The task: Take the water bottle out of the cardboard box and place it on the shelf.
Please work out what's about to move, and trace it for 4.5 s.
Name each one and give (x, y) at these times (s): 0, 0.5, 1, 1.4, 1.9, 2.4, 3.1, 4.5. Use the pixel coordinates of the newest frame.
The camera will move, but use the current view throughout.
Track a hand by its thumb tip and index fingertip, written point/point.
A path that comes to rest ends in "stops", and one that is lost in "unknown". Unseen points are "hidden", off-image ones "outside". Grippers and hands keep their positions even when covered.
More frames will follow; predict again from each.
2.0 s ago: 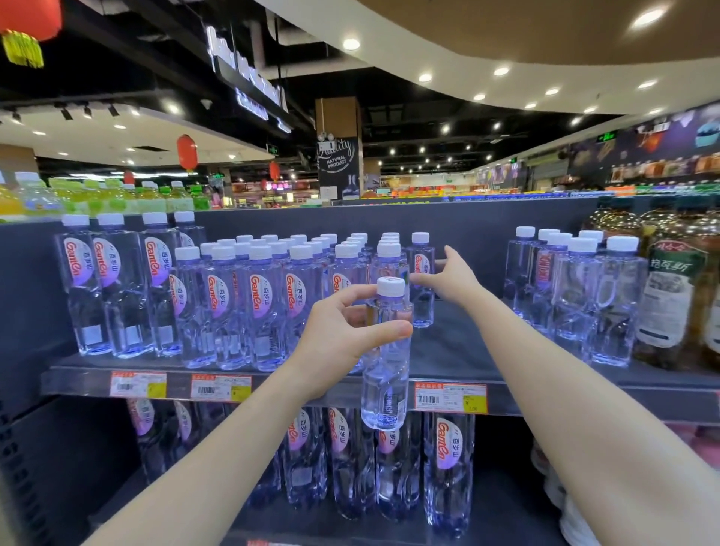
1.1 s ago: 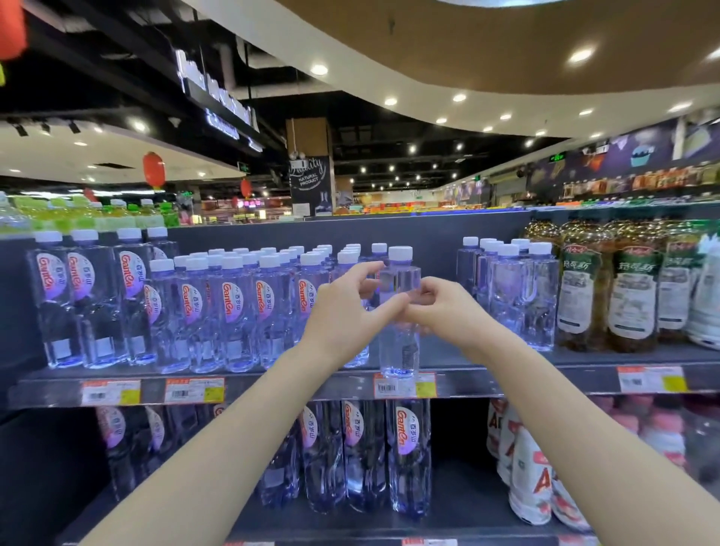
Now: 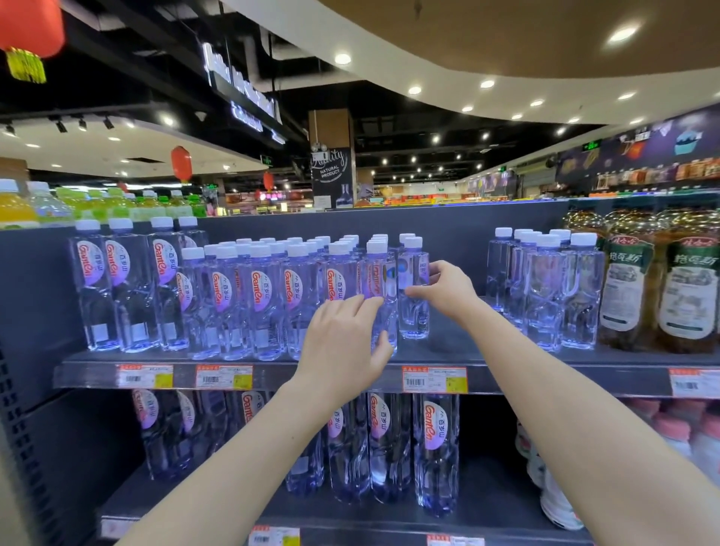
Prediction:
left hand: (381, 333)/(373, 305) (383, 336)/(377, 302) (389, 348)/(384, 307) (466, 419)/(457, 367) outside unknown
right hand: (405, 290)/(419, 276) (402, 288)/(415, 275) (430, 307)/(434, 290) (532, 386)/(514, 344) outside unknown

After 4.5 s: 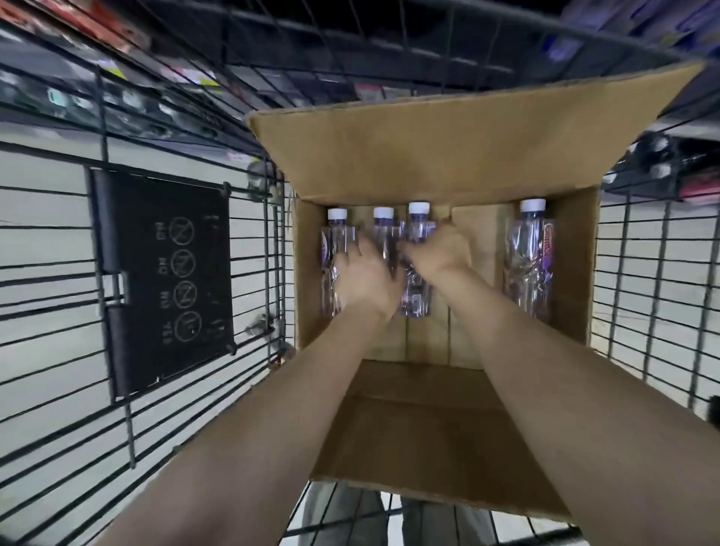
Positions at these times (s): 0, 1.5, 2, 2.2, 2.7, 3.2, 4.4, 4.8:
small clear water bottle with white cap: (384, 259) (133, 301) hidden hidden hidden hidden hidden hidden
left hand: (397, 261)/(356, 235) (240, 298)/(80, 96) unknown

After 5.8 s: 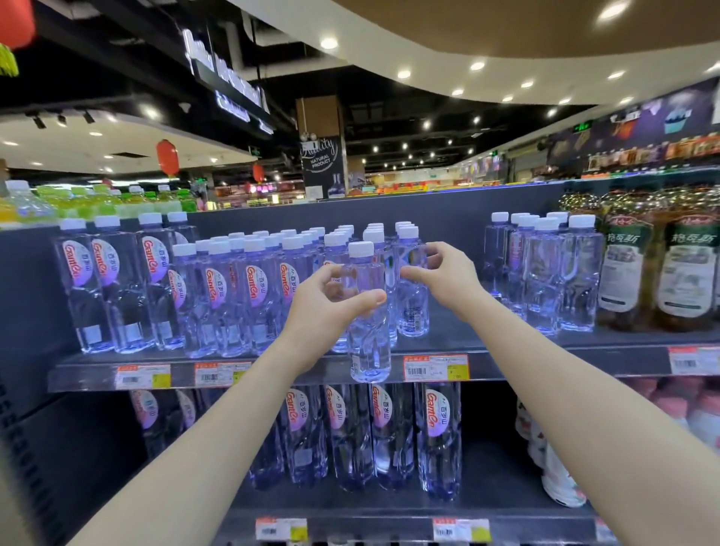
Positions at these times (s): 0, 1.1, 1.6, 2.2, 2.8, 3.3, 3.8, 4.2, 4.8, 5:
small clear water bottle with white cap: (367, 313) (416, 305) (427, 282) (417, 292) (422, 290) (422, 290) hidden hidden hidden hidden
left hand: (384, 295)/(357, 271) (433, 275)/(403, 259) (403, 319)/(378, 277) (394, 344)/(366, 304) (432, 383)/(399, 342) outside outside unknown
right hand: (403, 269)/(417, 254) (395, 300)/(425, 294) (409, 283)/(427, 272) (399, 292)/(424, 275) (485, 331)/(490, 294) outside unknown

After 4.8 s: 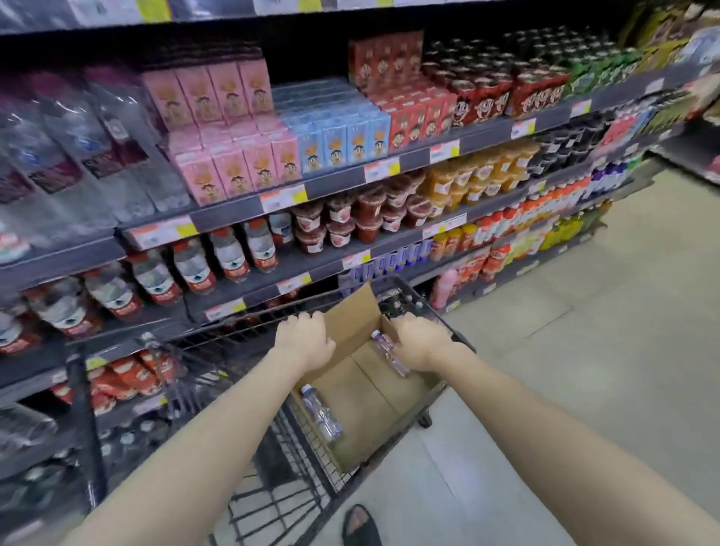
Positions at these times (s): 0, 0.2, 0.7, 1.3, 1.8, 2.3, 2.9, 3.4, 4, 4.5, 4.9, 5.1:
small clear water bottle with red logo: (390, 352) (390, 352) (390, 352) (380, 351) (372, 367) (352, 340) (306, 280) (223, 295) hidden hidden hidden hidden
small clear water bottle with white cap: (322, 413) (322, 413) (322, 413) (316, 405) (327, 411) (330, 379) (251, 325) (88, 402) hidden hidden hidden hidden
left hand: (330, 338)/(314, 324) (331, 340)/(313, 328) (330, 377)/(313, 363) (330, 399)/(304, 397) (331, 390)/(317, 398) (341, 370)/(320, 364) (269, 313)/(234, 302) (114, 360)/(0, 350) unknown
right hand: (391, 338)/(399, 340) (386, 324)/(388, 323) (381, 331)/(378, 332) (378, 355)/(384, 346) (360, 368)/(365, 362) (347, 350)/(347, 334) (288, 283)/(287, 253) (161, 301)/(153, 232) unknown

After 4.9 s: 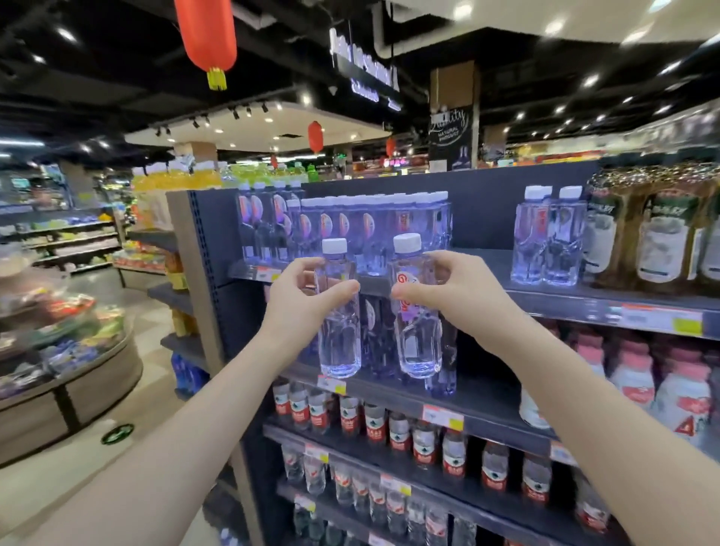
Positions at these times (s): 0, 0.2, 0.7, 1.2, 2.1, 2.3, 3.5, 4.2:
small clear water bottle with red logo: (415, 307) (412, 271) (417, 237) (449, 232) (457, 230) (458, 229) (424, 192) (424, 192)
small clear water bottle with white cap: (338, 310) (351, 279) (381, 257) (397, 258) (398, 253) (398, 255) (424, 243) (452, 233)
left hand: (357, 282)/(329, 260) (365, 258)/(345, 239) (392, 242)/(382, 224) (402, 248)/(401, 229) (406, 243)/(404, 224) (406, 245)/(404, 226) (430, 233)/(430, 214) (410, 240)/(412, 221)
right hand: (384, 285)/(404, 260) (393, 254)/(407, 234) (412, 228)/(418, 217) (439, 219)/(459, 210) (450, 222)/(459, 217) (452, 221)/(460, 216) (429, 243)/(426, 218) (435, 230)/(456, 211)

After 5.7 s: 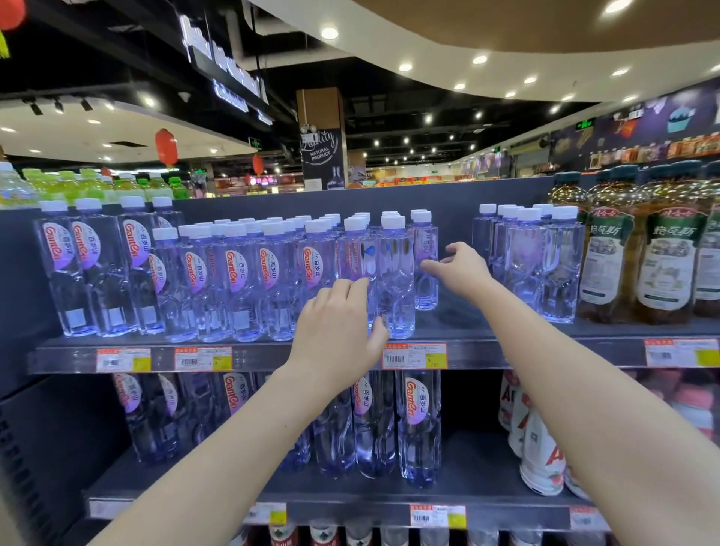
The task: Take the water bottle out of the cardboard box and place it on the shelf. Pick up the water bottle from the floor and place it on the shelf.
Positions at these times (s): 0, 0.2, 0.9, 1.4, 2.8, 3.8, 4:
left hand: (377, 312)/(361, 274) (377, 318)/(359, 275) (341, 414)/(328, 379) outside outside outside outside
right hand: (424, 264)/(446, 250) (460, 278)/(453, 260) (418, 403)/(425, 385) outside outside outside outside

